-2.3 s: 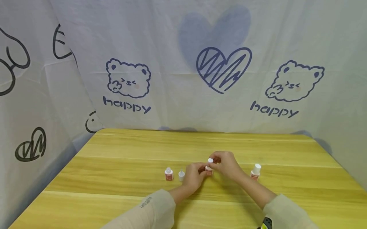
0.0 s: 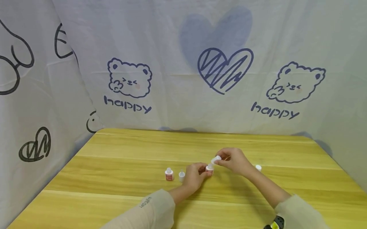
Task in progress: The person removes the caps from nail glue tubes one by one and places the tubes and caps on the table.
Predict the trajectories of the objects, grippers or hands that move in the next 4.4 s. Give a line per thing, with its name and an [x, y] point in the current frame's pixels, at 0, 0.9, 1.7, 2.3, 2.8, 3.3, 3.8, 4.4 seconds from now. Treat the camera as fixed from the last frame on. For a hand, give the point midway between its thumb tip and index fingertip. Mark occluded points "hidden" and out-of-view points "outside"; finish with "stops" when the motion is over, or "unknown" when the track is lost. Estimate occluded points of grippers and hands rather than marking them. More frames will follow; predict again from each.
white nail glue cap with brush: [216, 160] [219, 163] [222, 168] [222, 171] stops
right hand: [212, 157] [214, 162] [217, 167] stops

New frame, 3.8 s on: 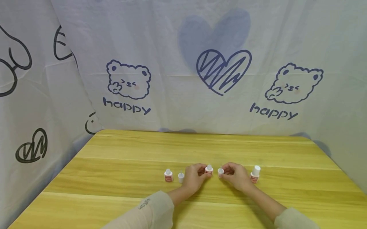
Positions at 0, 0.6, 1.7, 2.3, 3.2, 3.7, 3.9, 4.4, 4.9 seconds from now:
left hand: [208, 168] [208, 168] [209, 166] [218, 156] [241, 168] [248, 168] [249, 170] [251, 174] [250, 174]
right hand: [217, 170] [218, 170] [228, 161] [240, 154] [251, 163] stops

